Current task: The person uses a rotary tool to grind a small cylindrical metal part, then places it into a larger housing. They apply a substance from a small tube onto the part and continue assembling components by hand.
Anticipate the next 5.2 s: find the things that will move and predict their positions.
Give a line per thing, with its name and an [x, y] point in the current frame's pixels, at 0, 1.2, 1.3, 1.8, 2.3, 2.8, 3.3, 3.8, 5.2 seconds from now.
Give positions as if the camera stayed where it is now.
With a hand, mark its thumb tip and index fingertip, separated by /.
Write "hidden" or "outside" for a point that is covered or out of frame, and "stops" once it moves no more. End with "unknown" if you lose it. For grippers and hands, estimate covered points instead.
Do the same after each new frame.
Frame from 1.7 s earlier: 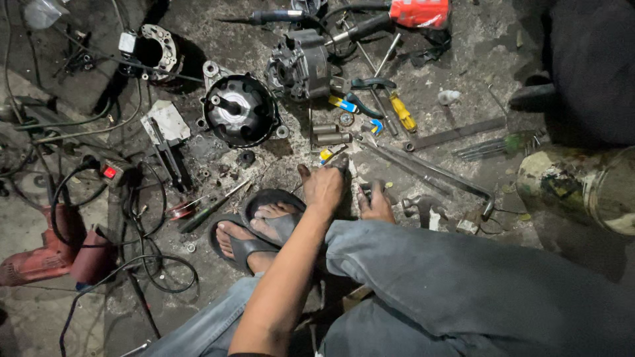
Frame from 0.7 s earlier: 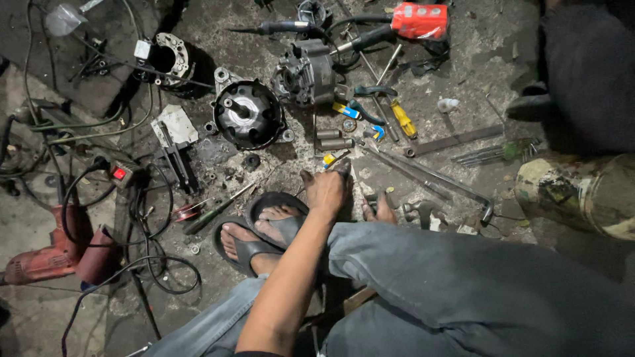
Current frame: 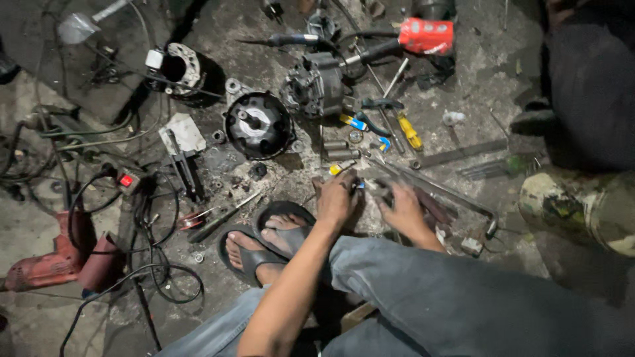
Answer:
small blue and yellow metal strip: [359, 183] [250, 115] [250, 116] [247, 114] [245, 113] hidden hidden hidden hidden
left hand: [355, 191]/[354, 173] [238, 134]/[237, 122] [240, 135]/[238, 122] [249, 137]/[241, 118] [256, 136]/[244, 113] [256, 137]/[243, 115] [254, 137]/[247, 110] [265, 135]/[254, 110] [263, 138]/[256, 112]
right hand: [381, 199]/[388, 179] [277, 123]/[262, 109] [277, 124]/[263, 109] [271, 128]/[250, 101] [268, 139]/[253, 105] [261, 170]/[261, 150] [271, 199]/[267, 182] [192, 180]/[175, 159] [255, 119]/[245, 85]

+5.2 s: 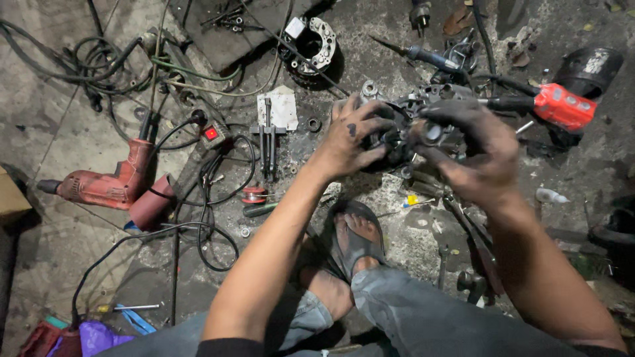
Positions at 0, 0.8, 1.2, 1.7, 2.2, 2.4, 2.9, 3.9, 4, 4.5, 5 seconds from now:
small round metal bearing: [432, 132] [418, 167] [412, 183] [411, 190] [413, 186] [412, 185] [385, 203] [356, 223] [355, 221] [353, 221] hidden
small blue and yellow metal strip: hidden hidden hidden hidden [410, 188] [408, 186] [413, 198] [345, 224] [349, 225] [344, 225] [343, 228]
left hand: [382, 154]/[392, 126] [409, 190]/[412, 158] [409, 201]/[418, 174] [400, 213]/[418, 175] [405, 203]/[402, 175] [404, 205]/[401, 186] [404, 212]/[412, 183] [345, 235]/[333, 219] [347, 235]/[335, 219] [341, 230]/[335, 219] [342, 230]/[337, 224]
right hand: [420, 146]/[437, 112] [421, 185]/[436, 144] [410, 201]/[427, 159] [410, 199]/[425, 182] [409, 198]/[424, 181] [408, 199]/[423, 181] [414, 204]/[420, 183] [363, 231]/[354, 209] [361, 233]/[354, 210] [355, 236]/[353, 211] [357, 240]/[350, 221]

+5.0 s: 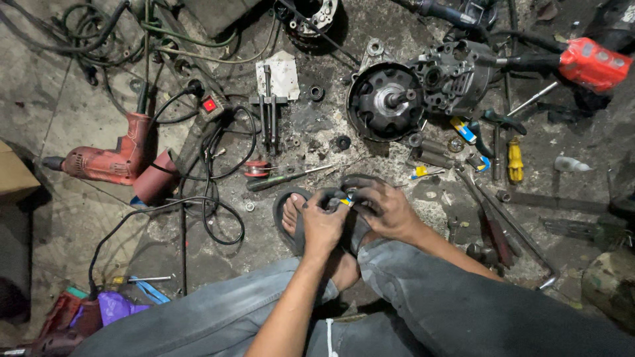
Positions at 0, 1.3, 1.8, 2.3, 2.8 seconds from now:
right hand: [361, 212]/[354, 193] [361, 206]/[364, 181] [363, 208]/[358, 181] [365, 207]/[365, 184] [366, 208]/[363, 189]

